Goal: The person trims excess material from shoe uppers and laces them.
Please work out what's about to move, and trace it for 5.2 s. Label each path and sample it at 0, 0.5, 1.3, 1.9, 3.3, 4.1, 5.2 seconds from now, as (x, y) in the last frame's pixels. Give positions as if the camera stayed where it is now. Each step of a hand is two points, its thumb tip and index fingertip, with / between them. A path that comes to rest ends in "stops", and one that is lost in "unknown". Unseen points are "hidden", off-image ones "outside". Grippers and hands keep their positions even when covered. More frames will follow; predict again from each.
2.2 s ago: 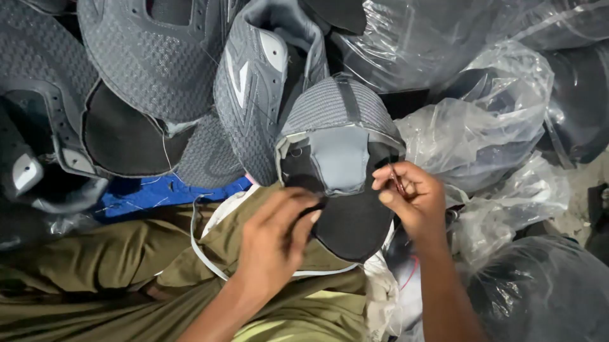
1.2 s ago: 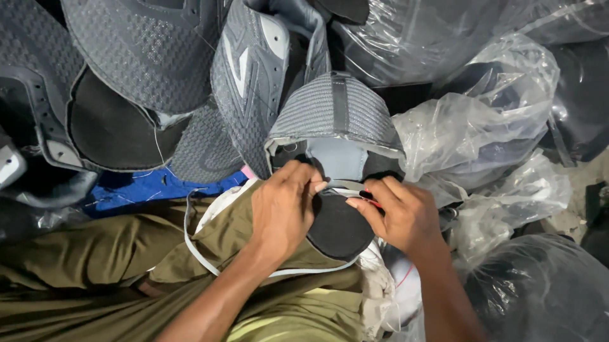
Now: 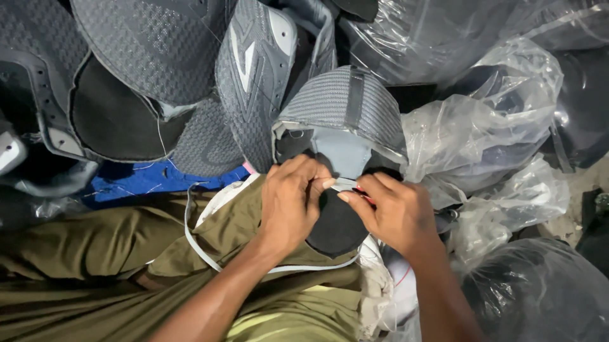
red-handled thread snips: (356, 190) (374, 194) (336, 199) (343, 191) (369, 179) (363, 181) (333, 171)
left hand: (327, 181)/(323, 182) (148, 167)/(131, 168) (276, 207)/(276, 209) (242, 209)/(242, 192) (302, 147)/(301, 130) (294, 153)/(288, 149) (294, 171)/(291, 168)
right hand: (343, 196)/(361, 189) (360, 204)/(376, 190) (323, 212)/(341, 196) (333, 203)/(344, 188) (372, 192)/(359, 183) (359, 190)/(354, 181) (325, 178)/(341, 174)

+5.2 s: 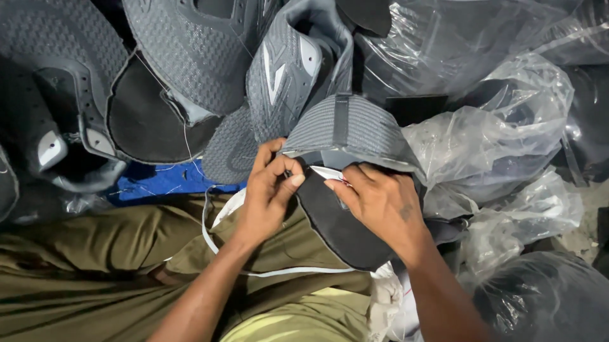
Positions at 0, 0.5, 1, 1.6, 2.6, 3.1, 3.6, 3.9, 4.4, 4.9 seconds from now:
red-handled thread snips: (338, 178) (330, 180) (316, 170) (325, 176) (360, 182) (359, 178) (341, 193) (334, 194) (331, 193) (344, 191)
grey knit shoe upper: (352, 176) (349, 180) (347, 180) (349, 177) (358, 179) (353, 178) (359, 178) (364, 178) (367, 183) (367, 184)
left hand: (301, 178)/(297, 175) (290, 175)/(289, 179) (289, 173)/(289, 177) (282, 179)/(280, 185) (288, 168)/(294, 146) (305, 199)/(287, 190) (303, 192)/(309, 187) (306, 195)/(311, 189) (310, 200)/(314, 194) (310, 195)/(314, 192)
right hand: (330, 184)/(346, 180) (319, 191)/(340, 182) (308, 177)/(329, 175) (318, 185)/(335, 180) (349, 189)/(357, 177) (347, 185)/(354, 175) (327, 202)/(345, 187) (321, 200)/(339, 188) (318, 199)/(335, 185) (330, 202)/(347, 189)

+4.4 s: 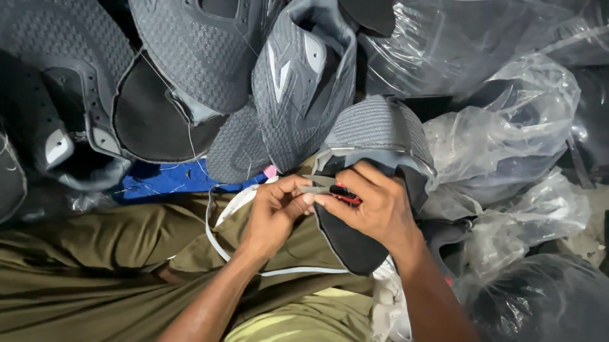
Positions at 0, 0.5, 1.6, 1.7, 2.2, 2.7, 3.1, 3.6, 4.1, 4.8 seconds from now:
red-handled thread snips: (334, 190) (347, 189) (352, 183) (351, 182) (454, 209) (445, 191) (460, 195) (458, 193) (458, 189) hidden
grey knit shoe upper: (371, 181) (371, 181) (365, 182) (364, 182) (360, 187) (340, 179) (342, 174) (338, 176) stops
left hand: (313, 198)/(317, 191) (313, 193)/(317, 190) (285, 166)/(280, 149) (321, 188)/(309, 167) (308, 177)/(307, 168) (387, 220)/(383, 176) (383, 214)/(388, 181) (423, 201)/(422, 187) (419, 181)/(421, 172) (410, 188)/(408, 174)
right hand: (321, 196)/(339, 182) (333, 200)/(350, 187) (337, 192)/(352, 181) (338, 192)/(352, 179) (442, 203)/(444, 188) (421, 193)/(420, 193) (438, 191)/(434, 189) (436, 190)/(427, 192) (437, 183)/(430, 187) (407, 193)/(402, 208)

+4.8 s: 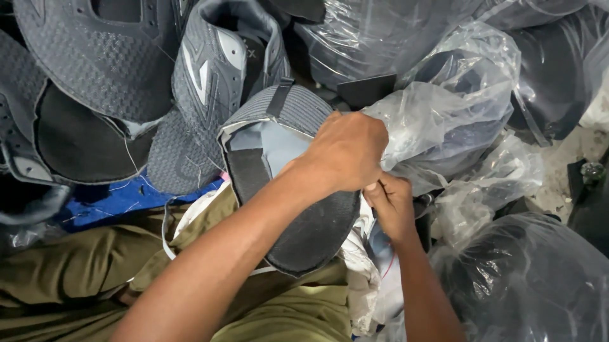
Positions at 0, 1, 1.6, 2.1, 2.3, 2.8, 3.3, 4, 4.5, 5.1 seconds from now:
red-handled thread snips: hidden (391, 185) (398, 185) (404, 186) (397, 174) (380, 210) (394, 181) (374, 179) (379, 181) (385, 183)
grey knit shoe upper: (293, 176) (308, 203) (307, 189) (302, 207) (302, 212) (253, 162) (276, 172) (268, 176) (281, 190) (289, 180)
left hand: (366, 174)/(363, 159) (184, 169)/(131, 130) (227, 206)/(236, 152) (216, 187)/(245, 171) (258, 227)/(254, 185) (210, 213)/(207, 177) (242, 256)/(246, 227) (226, 217)/(232, 192) (197, 216)/(221, 163) (199, 190)/(220, 155)
right hand: (368, 178)/(368, 193) (375, 184)/(379, 193) (372, 180)/(368, 179) (372, 180)/(375, 176) (369, 173)/(370, 161) (348, 199)/(355, 192) (354, 189)/(373, 145) (345, 187)/(344, 163) (374, 165)/(359, 160) (376, 174)/(376, 180)

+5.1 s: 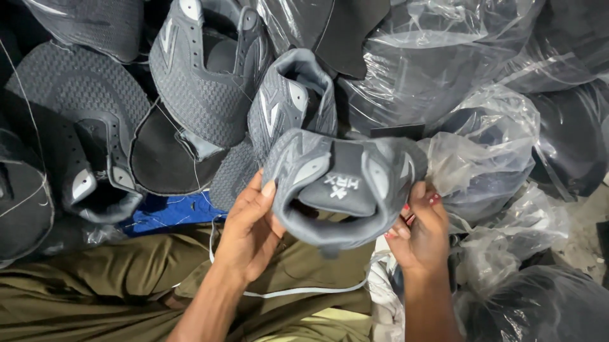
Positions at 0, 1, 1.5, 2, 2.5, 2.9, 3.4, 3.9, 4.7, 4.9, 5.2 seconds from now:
red-handled thread snips: (426, 201) (382, 195) (345, 151) (340, 136) (328, 101) (303, 99) (338, 137) (392, 163) (387, 215) (383, 217) (375, 208)
grey knit shoe upper: (341, 188) (291, 216) (130, 266) hidden hidden hidden hidden hidden hidden hidden hidden
grey knit shoe upper: (290, 103) (290, 103) (290, 103) (290, 103) (290, 103) (279, 105) (331, 161) (348, 180) (351, 178) (350, 179) (345, 176)
grey knit shoe upper: (209, 70) (209, 70) (209, 70) (209, 70) (202, 60) (190, 52) (235, 102) (259, 119) stops
left hand: (270, 185)/(285, 160) (262, 212)/(252, 177) (38, 235)/(24, 216) outside (200, 104)/(214, 121) (212, 121)/(209, 109) (235, 150)/(221, 132) (356, 221)/(353, 192) (351, 220)/(351, 217) (346, 211)/(344, 209) (346, 210)/(343, 209)
right hand: (418, 193)/(418, 198) (366, 201)/(374, 194) (334, 146)/(333, 140) (317, 140)/(315, 145) (302, 102)/(308, 88) (279, 100)/(287, 96) (320, 147)/(338, 145) (374, 160)/(356, 162) (376, 226)/(389, 205) (376, 227)/(389, 206) (365, 219)/(379, 202)

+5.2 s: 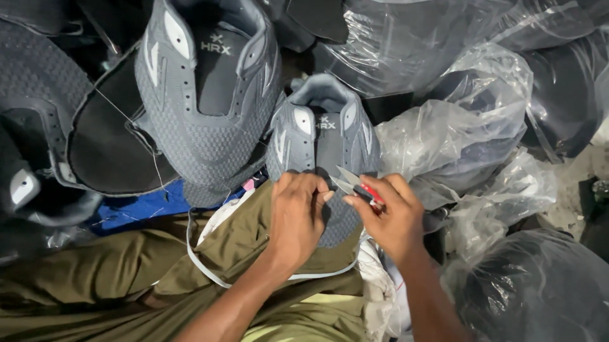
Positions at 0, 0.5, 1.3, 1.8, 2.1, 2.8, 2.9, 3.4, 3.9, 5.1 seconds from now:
red-handled thread snips: (359, 188) (351, 194) (356, 185) (329, 154) (330, 154) (366, 174) (364, 173) (363, 174) (364, 173) (309, 202)
grey knit shoe upper: (324, 155) (325, 159) (330, 157) (328, 157) (330, 159) (343, 165) (340, 167) stops
left hand: (326, 193)/(322, 192) (296, 182)/(294, 165) (253, 173)/(251, 173) (291, 202)/(262, 174) (296, 190)/(283, 173) (285, 196)/(288, 208) (299, 201)/(297, 200) (271, 190)/(272, 207) (263, 199)/(274, 214) (266, 194)/(264, 200)
right hand: (348, 201)/(363, 181) (341, 204)/(354, 183) (346, 192)/(354, 176) (315, 159)/(326, 146) (314, 161)/(327, 153) (339, 185)/(357, 179) (338, 184)/(356, 181) (335, 188)/(356, 187) (335, 186)/(354, 184) (299, 214)/(309, 183)

